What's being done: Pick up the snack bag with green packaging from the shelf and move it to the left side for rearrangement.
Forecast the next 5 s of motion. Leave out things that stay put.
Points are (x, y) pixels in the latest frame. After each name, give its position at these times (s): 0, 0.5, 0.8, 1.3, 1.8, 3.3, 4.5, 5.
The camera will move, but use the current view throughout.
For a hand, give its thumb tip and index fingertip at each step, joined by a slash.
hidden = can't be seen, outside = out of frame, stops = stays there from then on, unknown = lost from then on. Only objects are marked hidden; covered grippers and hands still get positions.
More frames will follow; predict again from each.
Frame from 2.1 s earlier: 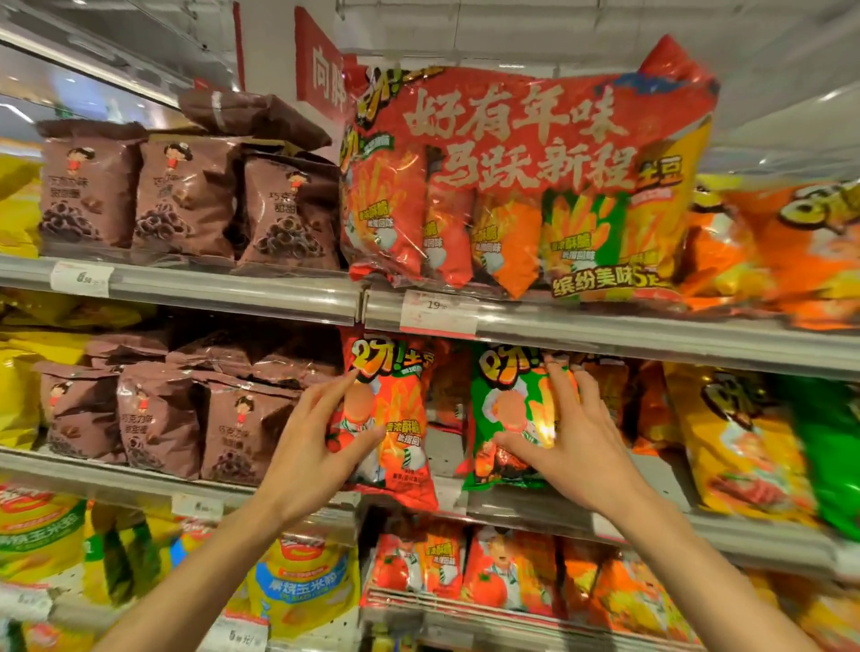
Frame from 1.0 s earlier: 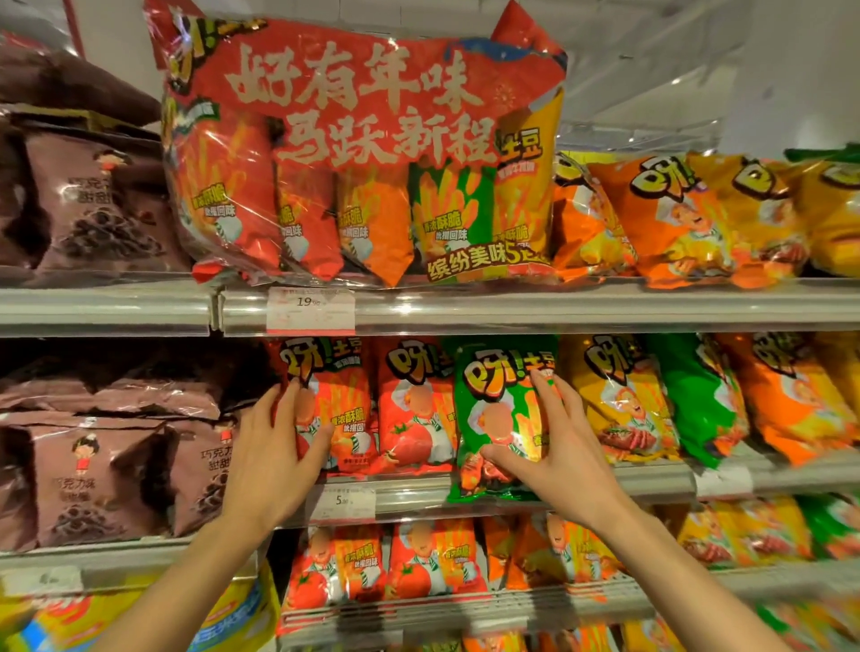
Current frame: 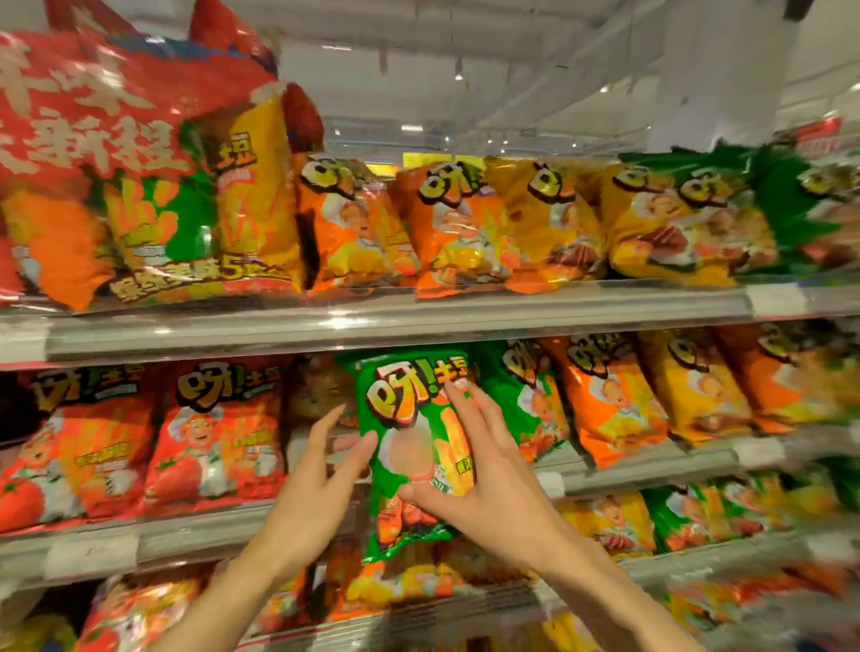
green potato snack bag: (417, 446) (609, 464) (712, 494) outside outside (767, 372) hidden hidden
orange potato snack bag: (779, 374) (779, 374) (779, 374) (779, 374) (783, 369) (773, 393) (333, 441) (337, 419)
left hand: (370, 436)/(350, 401) (601, 457)/(555, 412) (712, 483)/(654, 431) outside/(843, 417) (843, 379)/(781, 341) (823, 396)/(766, 331) (343, 462)/(292, 385) (336, 418)/(295, 367)
right hand: (406, 495)/(450, 378) (623, 520)/(673, 406) (740, 548)/(796, 434) outside outside (797, 392)/(800, 347) (432, 469)/(408, 402) (442, 468)/(418, 409)

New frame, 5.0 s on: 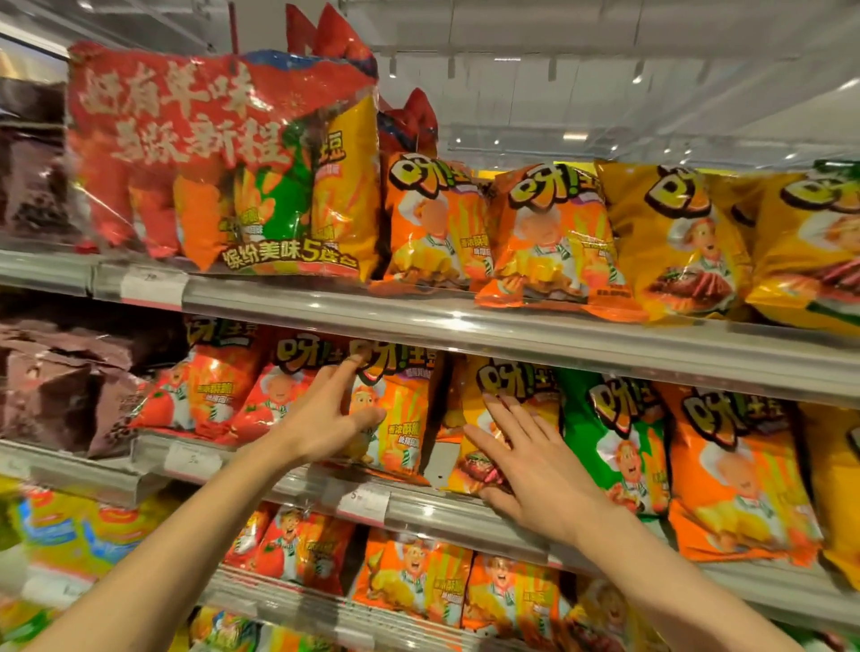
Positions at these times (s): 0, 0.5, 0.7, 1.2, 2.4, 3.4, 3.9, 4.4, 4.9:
green potato snack bag: (615, 441) (615, 441) (615, 441) (608, 451) (573, 457) (723, 505) (788, 526) outside outside
orange potato snack bag: (739, 470) (739, 470) (739, 470) (739, 470) (778, 485) outside stops
yellow potato snack bag: (836, 484) (836, 484) (836, 484) (836, 484) (836, 484) outside outside outside outside
left hand: (384, 408)/(363, 352) (403, 416)/(375, 372) (403, 416)/(379, 376) (563, 441)/(535, 398) (584, 431)/(531, 399) (738, 485)/(670, 438) (839, 504)/(715, 442) outside/(831, 447) outside/(819, 445)
right hand: (478, 491)/(468, 421) (483, 486)/(465, 420) (484, 485)/(460, 422) (643, 460)/(647, 409) (691, 489)/(725, 429) (837, 499)/outside outside outside outside

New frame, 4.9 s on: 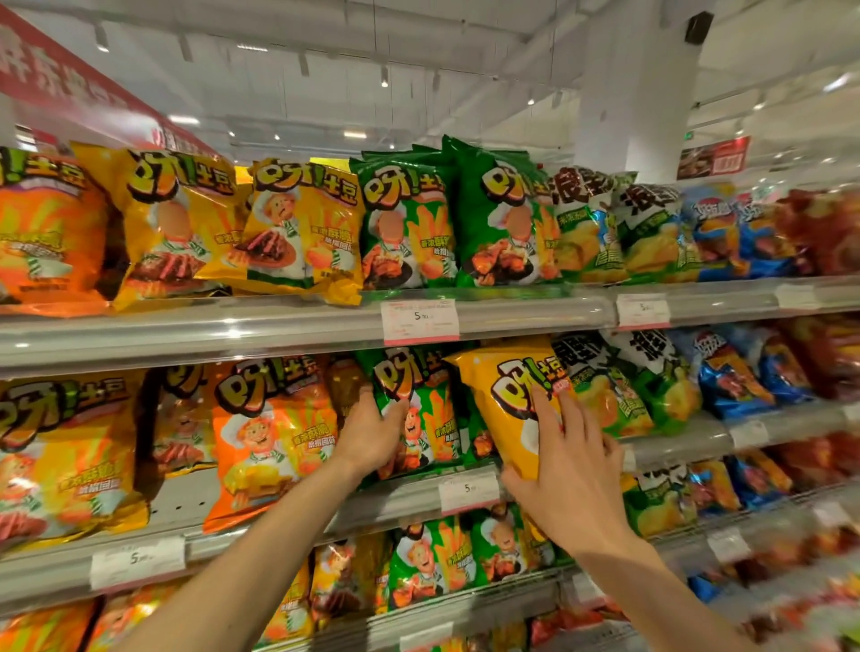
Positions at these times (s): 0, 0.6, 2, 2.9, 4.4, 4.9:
green potato snack bag: (414, 410) (394, 415) stops
orange potato snack bag: (273, 434) (255, 432) outside outside (33, 459) (38, 462)
yellow potato snack bag: (531, 410) (460, 423) (198, 439) (205, 438) stops
yellow potato snack bag: (64, 454) (64, 454) (64, 454) (64, 454) (222, 437) (232, 438)
left hand: (403, 395)/(369, 385) (303, 428)/(282, 391) outside outside outside (5, 501)/(21, 436)
right hand: (502, 463)/(538, 388) (437, 470)/(474, 389) (193, 460)/(247, 396) (66, 462)/(147, 395) (109, 455)/(204, 401) (117, 471)/(190, 410)

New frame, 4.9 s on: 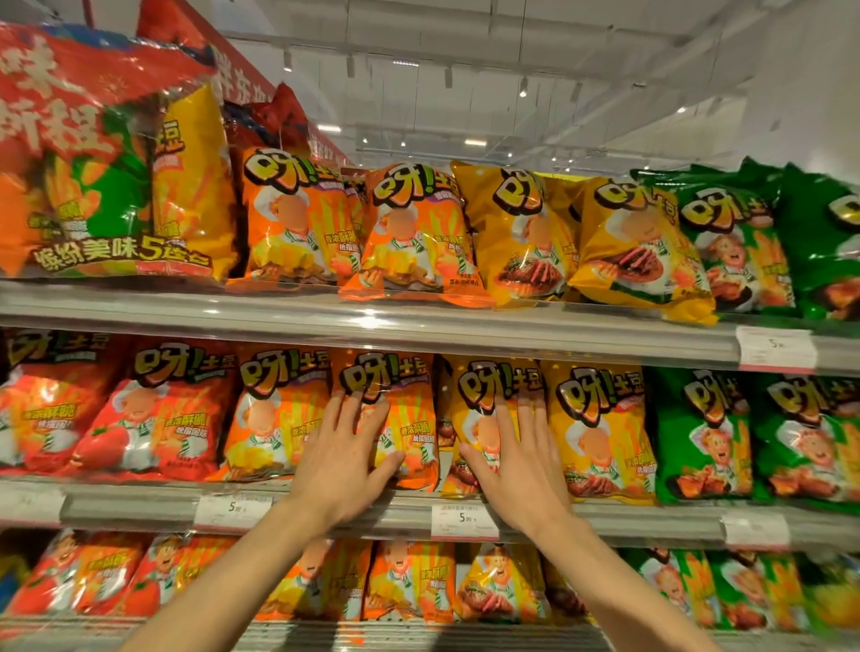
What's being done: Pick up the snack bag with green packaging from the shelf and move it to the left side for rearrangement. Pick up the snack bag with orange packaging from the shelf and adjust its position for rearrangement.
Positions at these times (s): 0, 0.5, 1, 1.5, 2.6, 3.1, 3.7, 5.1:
left hand: (403, 448)/(384, 396) (409, 444)/(388, 393) (296, 446)/(269, 401) (17, 436)/(0, 394) (12, 380)/outside outside/(10, 349) outside outside
right hand: (467, 440)/(502, 397) (473, 442)/(509, 396) (398, 443)/(423, 400) (190, 455)/(229, 413) (17, 349)/(90, 367) (57, 344)/(98, 349) (63, 343)/(113, 359) outside/(35, 358)

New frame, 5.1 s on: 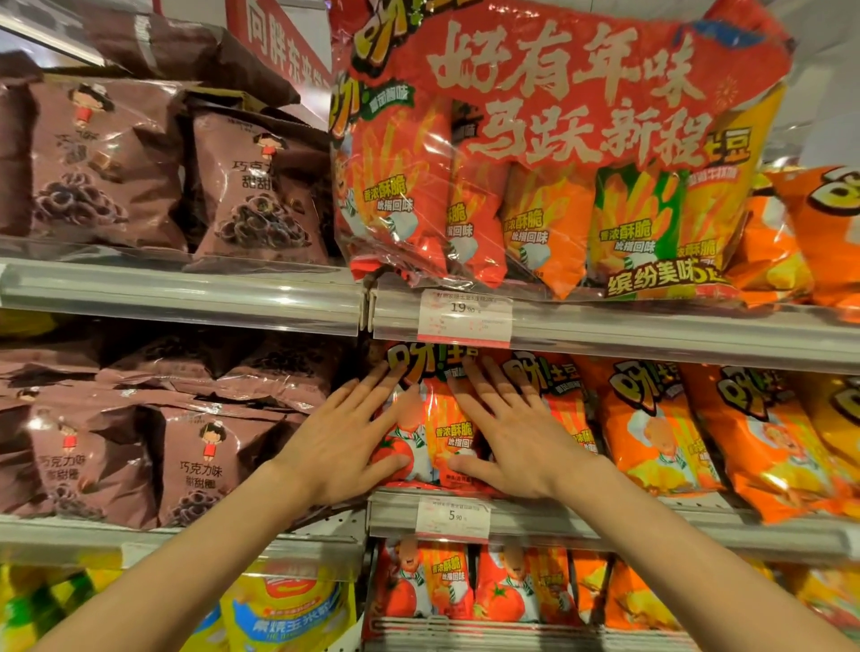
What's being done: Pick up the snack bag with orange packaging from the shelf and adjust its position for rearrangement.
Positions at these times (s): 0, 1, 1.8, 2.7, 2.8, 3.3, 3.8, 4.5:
red tomato snack bag: (548, 417) (558, 428) (562, 430) (568, 431) (571, 430) (578, 427) (550, 425) (541, 427)
left hand: (412, 451)/(418, 379) (565, 426)/(525, 373) (560, 429)/(525, 369) (581, 452)/(519, 360) (581, 453)/(519, 358) (573, 422)/(526, 351) (458, 401)/(436, 369) (455, 410)/(434, 364)
right hand: (446, 454)/(452, 373) (591, 421)/(597, 412) (587, 412)/(603, 357) (596, 453)/(596, 357) (597, 454)/(599, 356) (607, 455)/(614, 359) (577, 457)/(589, 360) (500, 425)/(514, 391)

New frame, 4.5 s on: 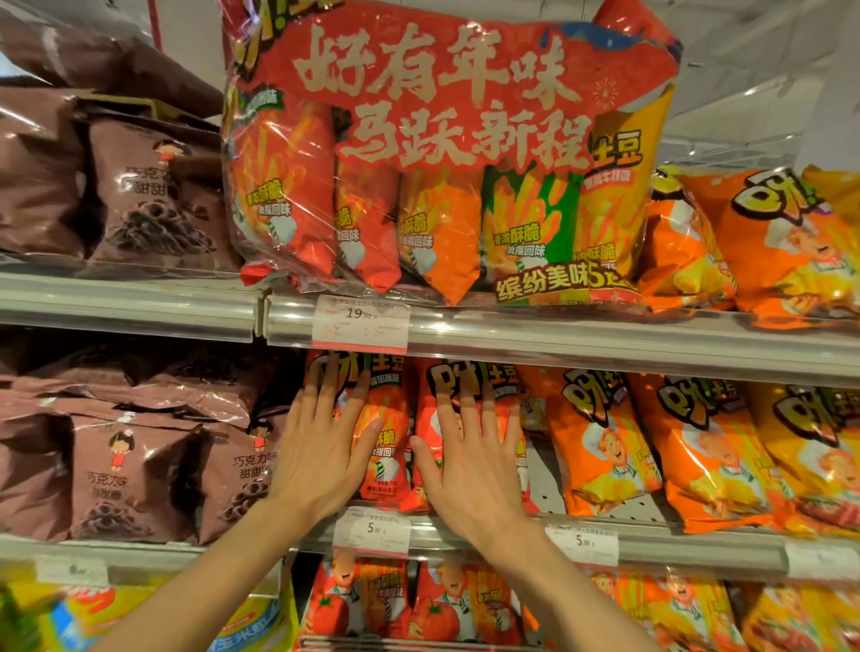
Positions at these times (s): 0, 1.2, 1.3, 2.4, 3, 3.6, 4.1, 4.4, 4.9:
orange potato snack bag: (598, 440) (608, 441) (616, 442) (611, 470) (622, 473) (589, 438) stops
left hand: (375, 419)/(361, 372) (641, 441)/(567, 385) (640, 439)/(574, 381) (601, 395)/(540, 383) (594, 393)/(560, 394) (502, 428)/(467, 400) (509, 430)/(482, 391) (456, 419)/(429, 389) (393, 425)/(373, 400)
right hand: (416, 434)/(441, 400) (663, 476)/(655, 444) (671, 469)/(659, 439) (644, 392)/(628, 396) (676, 401)/(672, 399) (618, 382)/(614, 403) (562, 433)/(575, 414) (549, 432)/(564, 405) (429, 453)/(440, 391)

